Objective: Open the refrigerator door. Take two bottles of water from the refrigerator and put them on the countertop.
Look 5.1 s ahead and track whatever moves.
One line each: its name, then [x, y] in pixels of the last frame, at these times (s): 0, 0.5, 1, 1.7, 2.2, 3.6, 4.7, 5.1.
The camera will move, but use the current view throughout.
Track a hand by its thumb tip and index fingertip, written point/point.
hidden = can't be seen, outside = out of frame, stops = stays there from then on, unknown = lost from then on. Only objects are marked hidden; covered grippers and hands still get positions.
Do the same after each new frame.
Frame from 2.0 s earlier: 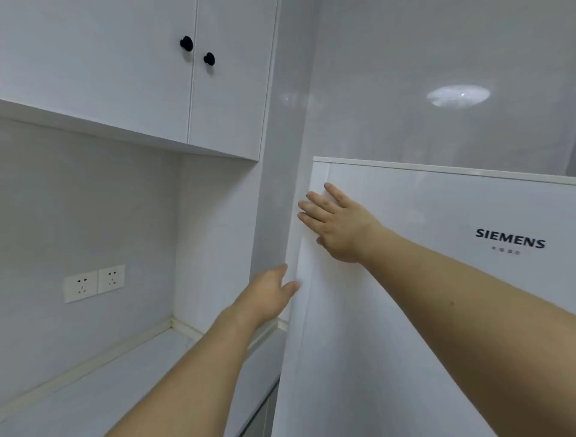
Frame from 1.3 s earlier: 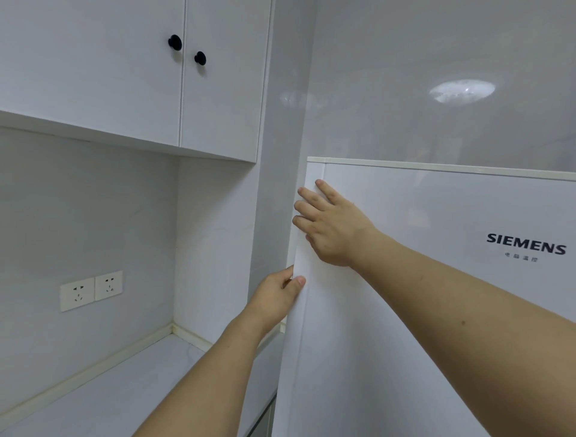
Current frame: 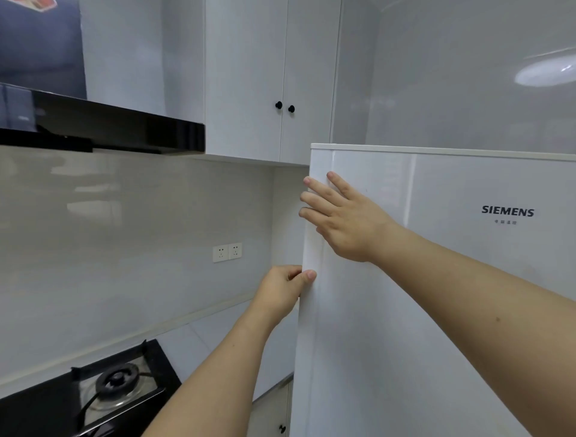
white upper refrigerator door: [436, 297] [518, 394] hidden hidden hidden hidden [568, 317] [568, 317]
left hand: [312, 271]/[313, 289] [325, 315]/[318, 339] outside unknown
right hand: [320, 221]/[313, 208] [333, 249]/[322, 224] [541, 365]/[449, 288] unknown

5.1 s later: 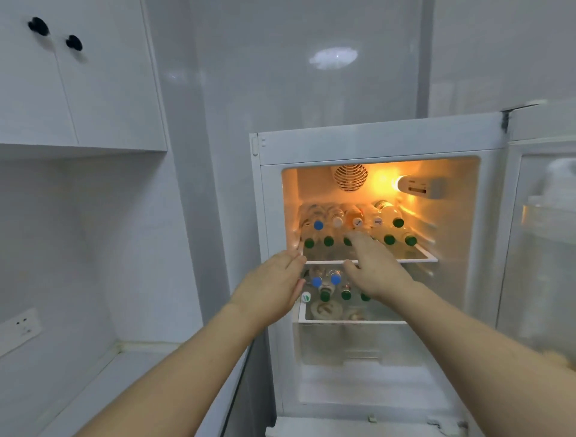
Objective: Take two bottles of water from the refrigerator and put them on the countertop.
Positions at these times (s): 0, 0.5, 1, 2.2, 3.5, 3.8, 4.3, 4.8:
blue-capped water bottle: [317, 217] [317, 217] [317, 217] [321, 204] [320, 240] [273, 260] [92, 346] outside
white-capped Aquafina water bottle: [336, 216] [336, 216] [336, 216] [347, 202] [353, 231] [320, 249] [185, 310] outside
left hand: [305, 273]/[307, 251] [319, 226]/[317, 224] [320, 226]/[315, 211] [321, 190]/[310, 188] [321, 198]/[320, 207] [272, 210]/[273, 223] [86, 273]/[77, 294] outside
right hand: [344, 259]/[344, 231] [349, 223]/[347, 205] [333, 223]/[333, 202] [353, 183]/[358, 180] [354, 186]/[353, 188] [320, 198]/[318, 201] [171, 249]/[174, 255] outside

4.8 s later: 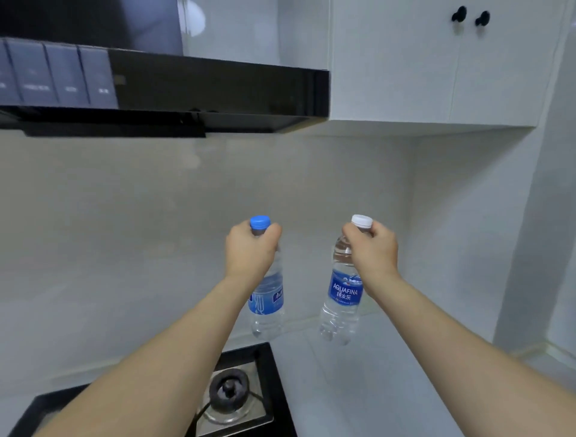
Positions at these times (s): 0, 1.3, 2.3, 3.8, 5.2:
blue-capped water bottle: [266, 287] outside outside outside outside
white-capped Aquafina water bottle: [346, 284] outside outside outside outside
left hand: [271, 231]/[266, 244] outside outside outside outside
right hand: [345, 230]/[348, 236] outside outside outside outside

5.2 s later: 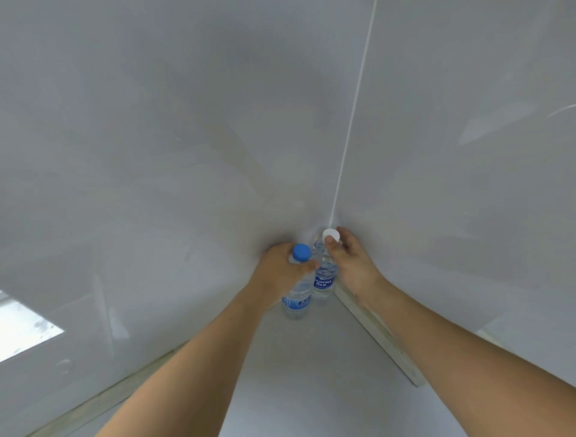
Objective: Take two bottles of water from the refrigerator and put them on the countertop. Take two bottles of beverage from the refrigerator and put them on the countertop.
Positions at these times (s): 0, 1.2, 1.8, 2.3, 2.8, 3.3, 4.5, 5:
blue-capped water bottle: [298, 288] outside hidden hidden hidden hidden hidden hidden
white-capped Aquafina water bottle: [325, 268] [427, 427] hidden hidden hidden hidden hidden hidden
left hand: [318, 260]/[309, 258] outside unknown

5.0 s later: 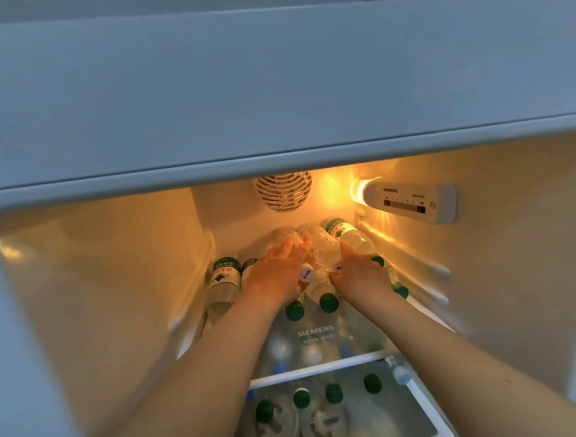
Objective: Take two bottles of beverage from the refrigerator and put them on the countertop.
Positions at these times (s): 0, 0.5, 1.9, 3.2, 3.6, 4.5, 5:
pale yellow beverage bottle with black lettering: [292, 245] [294, 249] [257, 349] hidden hidden hidden hidden
clear beverage bottle with red lettering: [324, 247] [325, 246] [352, 336] hidden hidden hidden hidden
left hand: [303, 279]/[309, 239] [312, 275]/[311, 242] [197, 274]/[201, 295] unknown
right hand: [334, 265]/[341, 240] [331, 257]/[341, 227] [348, 240]/[347, 245] unknown

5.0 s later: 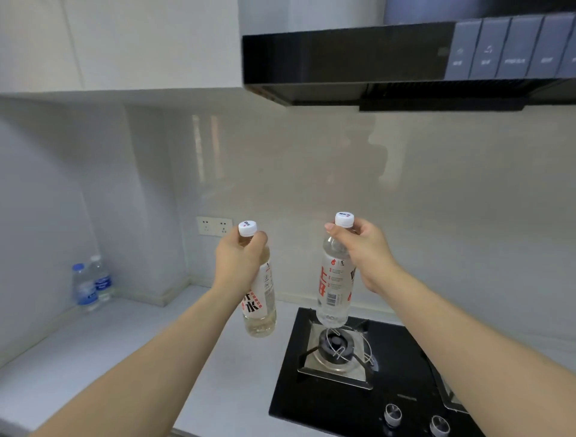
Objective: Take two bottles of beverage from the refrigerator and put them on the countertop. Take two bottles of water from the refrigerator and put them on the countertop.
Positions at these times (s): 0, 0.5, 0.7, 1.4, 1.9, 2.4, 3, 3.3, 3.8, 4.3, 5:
pale yellow beverage bottle with black lettering: [257, 287] [180, 291] [168, 288] [137, 286] [70, 303] [40, 319] [32, 324] [33, 315] [45, 307] stops
clear beverage bottle with red lettering: [336, 276] [247, 274] [241, 265] [188, 265] [131, 281] [90, 293] [57, 295] stops
left hand: [261, 235]/[255, 245] [174, 242]/[174, 247] [161, 241]/[161, 244] [130, 247]/[129, 249] [68, 267]/[65, 272] [42, 290]/[37, 292] [32, 302]/[26, 300] [35, 293]/[31, 290] [46, 288]/[42, 289] [52, 287]/[26, 285] [173, 252]/[170, 239]
right hand: [327, 224]/[330, 226] [234, 235]/[237, 236] [229, 231]/[231, 230] [175, 242]/[179, 240] [120, 263]/[124, 261] [78, 282]/[81, 276] [47, 289]/[50, 282] [52, 283]/[56, 278] [78, 287]/[81, 282] [93, 278]/[96, 267] [192, 254]/[198, 242]

